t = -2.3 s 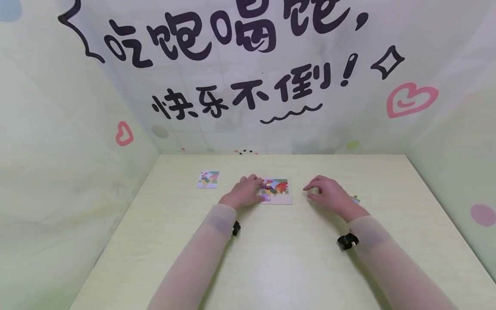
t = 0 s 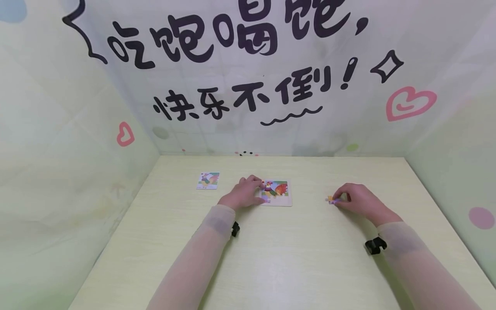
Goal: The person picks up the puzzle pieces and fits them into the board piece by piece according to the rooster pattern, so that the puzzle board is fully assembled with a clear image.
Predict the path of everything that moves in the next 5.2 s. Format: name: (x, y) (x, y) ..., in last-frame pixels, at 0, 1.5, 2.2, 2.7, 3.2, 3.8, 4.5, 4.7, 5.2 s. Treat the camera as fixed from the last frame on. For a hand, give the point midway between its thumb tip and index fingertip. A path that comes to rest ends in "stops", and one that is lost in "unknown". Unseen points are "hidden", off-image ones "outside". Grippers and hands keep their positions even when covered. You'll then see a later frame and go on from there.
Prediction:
orange and purple puzzle piece: (333, 201) (300, 198) (276, 198) stops
right hand: (336, 204) (303, 202) (282, 203) (278, 203) (276, 203) (277, 202) (289, 200) (298, 203) (319, 201)

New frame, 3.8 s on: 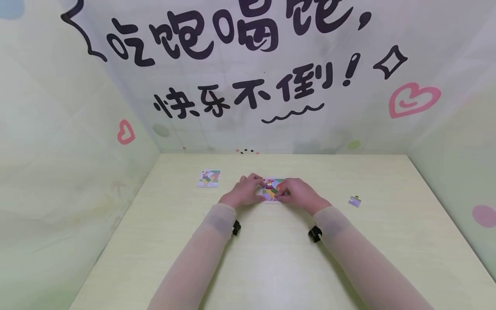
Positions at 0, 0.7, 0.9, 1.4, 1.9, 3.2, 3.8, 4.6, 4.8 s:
purple and green corner puzzle piece: (355, 201) (355, 201) (355, 201) hidden hidden (355, 201) (353, 200) (321, 196) (312, 196)
right hand: (278, 200) (291, 199) (299, 201) (320, 199) (337, 197) (357, 204) (356, 203) (324, 198) (315, 198)

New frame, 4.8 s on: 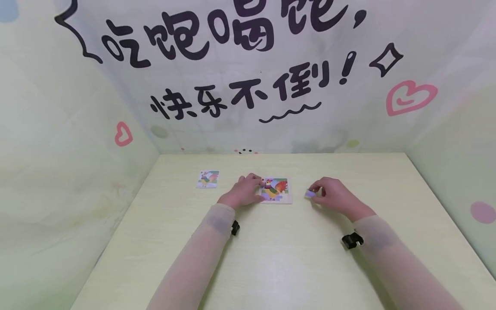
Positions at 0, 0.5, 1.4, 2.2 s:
purple and green corner puzzle piece: (310, 195) (290, 196) (283, 196) (282, 197)
right hand: (313, 196) (292, 198) (286, 198) (286, 199)

